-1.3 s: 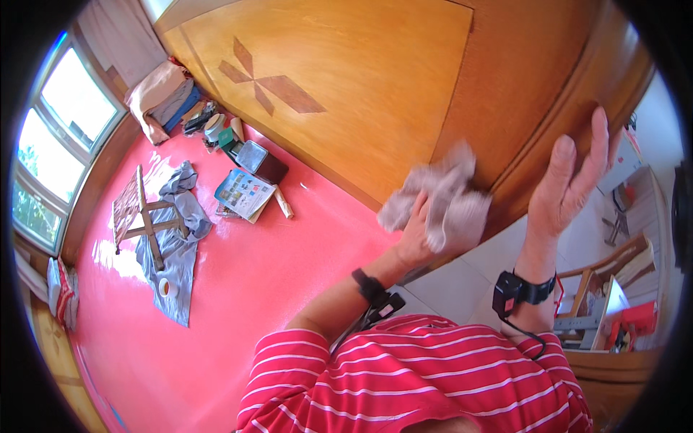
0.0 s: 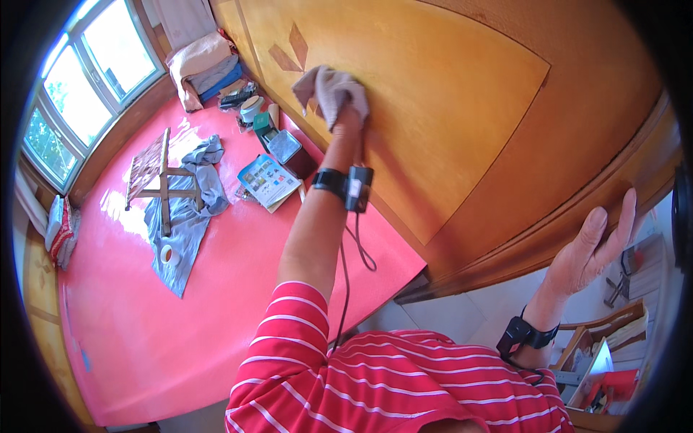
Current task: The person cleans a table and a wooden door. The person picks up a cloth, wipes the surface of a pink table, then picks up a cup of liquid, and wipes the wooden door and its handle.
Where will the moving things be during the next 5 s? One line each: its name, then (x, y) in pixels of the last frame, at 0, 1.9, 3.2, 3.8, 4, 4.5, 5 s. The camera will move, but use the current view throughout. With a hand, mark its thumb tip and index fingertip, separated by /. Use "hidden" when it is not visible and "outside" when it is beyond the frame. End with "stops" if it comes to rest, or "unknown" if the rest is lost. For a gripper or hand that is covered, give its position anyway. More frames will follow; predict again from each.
grey-beige cleaning cloth: (330, 92) (624, 224) (418, 280) (355, 263) (357, 263) (298, 312) (279, 322)
left hand: (361, 90)/(340, 76) (629, 220)/(655, 207) (423, 286)/(427, 282) (332, 251)/(323, 238) (368, 283)/(365, 263) (309, 327)/(309, 314) (260, 377)/(256, 366)
right hand: (602, 213)/(625, 189) (591, 280)/(578, 268) (525, 268)/(521, 262) (468, 296)/(461, 299) (442, 295)/(437, 297) (371, 304)/(371, 300) (285, 339)/(270, 319)

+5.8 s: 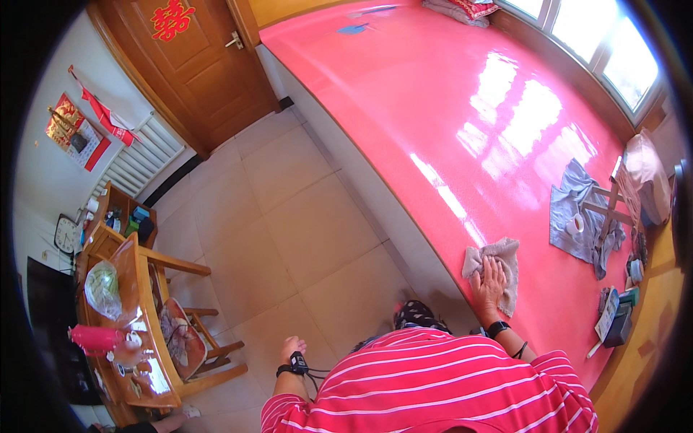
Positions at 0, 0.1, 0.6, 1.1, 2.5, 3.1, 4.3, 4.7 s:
grey-beige cleaning cloth: (493, 273) (493, 272) (491, 249) (392, 133) (200, 57) (161, 59) (135, 4) (103, 24)
left hand: (296, 335)/(296, 336) (294, 323)/(294, 324) (294, 274)/(295, 275) (262, 279)/(264, 283) (176, 82)/(176, 80) (160, 60)/(154, 60) (145, 3)/outside (110, 12)/(104, 13)
right hand: (479, 274)/(488, 259) (479, 276)/(489, 261) (467, 235)/(471, 219) (382, 134)/(387, 124) (204, 50)/(202, 54) (239, 46)/(239, 50) (247, 44)/(247, 46) (249, 44)/(245, 45)

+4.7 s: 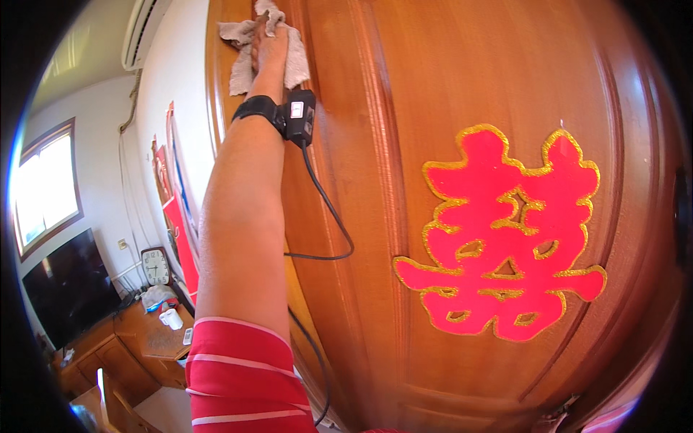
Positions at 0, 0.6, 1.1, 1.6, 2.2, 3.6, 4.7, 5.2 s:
grey-beige cleaning cloth: (263, 50) (259, 76) (256, 103) (255, 203) (297, 321) (299, 67) outside (627, 155)
left hand: (283, 21)/(269, 12) (339, 16)/(338, 4) (241, 28)/(256, 16) (265, 126)/(271, 102) (309, 323)/(301, 299) (322, 42)/(324, 16) unknown
right hand: (564, 413)/(557, 412) (558, 418)/(563, 409) (566, 416)/(563, 411) (570, 411)/(561, 410) (573, 409)/(565, 410) (564, 415)/(554, 418) (555, 416)/(543, 417) (553, 415)/(541, 416)

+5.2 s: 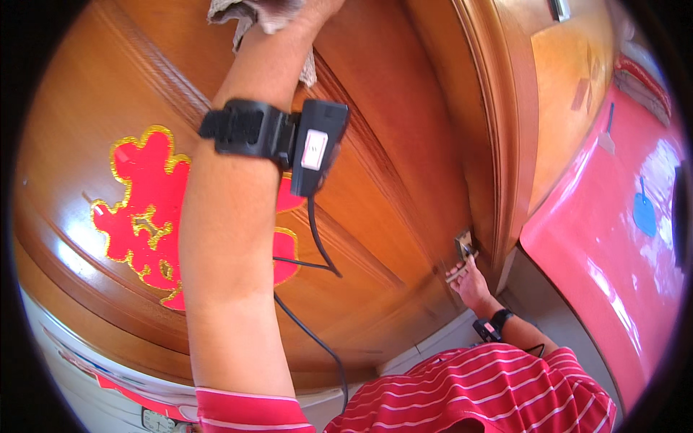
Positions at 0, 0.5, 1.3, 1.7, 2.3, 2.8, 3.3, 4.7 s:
grey-beige cleaning cloth: (263, 22) (436, 207) (340, 133) (449, 232) (368, 248) (275, 336) (275, 325) (242, 376)
left hand: outside (442, 194)/(445, 179) (382, 74)/(364, 52) (457, 242)/(454, 224) (400, 267)/(387, 250) (261, 307)/(248, 323) (278, 299)/(247, 314) (243, 367)/(233, 383)
right hand: (473, 257)/(462, 266) (474, 256)/(460, 264) (480, 256)/(465, 264) (478, 252)/(464, 263) (462, 274)/(462, 266) (477, 240)/(470, 244) (477, 240)/(472, 242) (474, 263)/(473, 269)

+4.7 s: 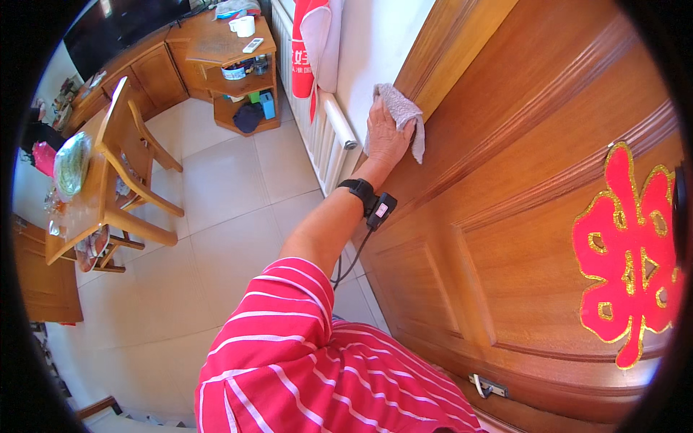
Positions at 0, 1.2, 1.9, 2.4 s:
grey-beige cleaning cloth: (397, 116) (328, 194) (496, 373) (479, 364)
left hand: (414, 122)/(383, 99) (314, 191)/(318, 186) (476, 379)/(487, 373) (482, 373)/(490, 361)
right hand: (452, 364)/(449, 364) (355, 357)/(351, 356) outside outside

